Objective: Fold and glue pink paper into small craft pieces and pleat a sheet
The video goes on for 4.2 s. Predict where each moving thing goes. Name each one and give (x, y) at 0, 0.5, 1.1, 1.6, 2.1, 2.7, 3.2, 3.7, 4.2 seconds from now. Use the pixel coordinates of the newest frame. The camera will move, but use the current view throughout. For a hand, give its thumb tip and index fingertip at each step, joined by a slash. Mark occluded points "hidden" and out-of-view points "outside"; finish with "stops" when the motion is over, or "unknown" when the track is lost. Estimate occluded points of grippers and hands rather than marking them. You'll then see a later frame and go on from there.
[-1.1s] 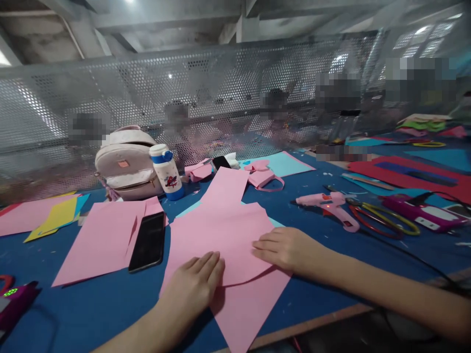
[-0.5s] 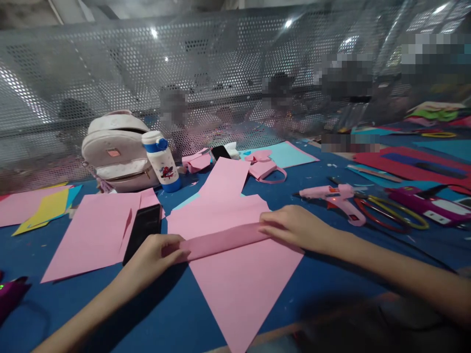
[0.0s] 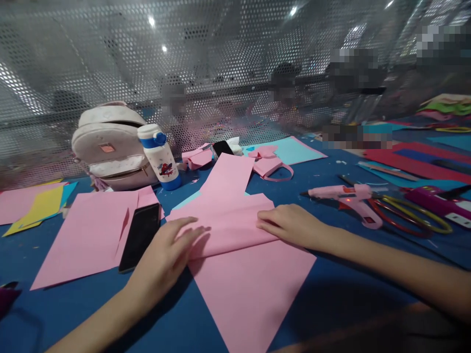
pink paper sheet with cut corners: (219, 224) (219, 224) (219, 224) (219, 225) (221, 227) (224, 230) (228, 233) (223, 231) (221, 231)
left hand: (191, 244)/(207, 232) (204, 262)/(227, 246) (221, 292)/(230, 252) (179, 273)/(191, 254) (188, 298)/(202, 264) (172, 292)/(185, 271) (164, 291)/(171, 274) (193, 217)/(193, 212) (198, 210)/(197, 203)
right hand: (259, 222)/(271, 230) (259, 235)/(242, 224) (254, 282)/(228, 249) (251, 280)/(227, 251) (239, 287)/(219, 255) (288, 266)/(266, 242) (308, 260)/(292, 238) (255, 220)/(254, 219) (244, 218)/(244, 219)

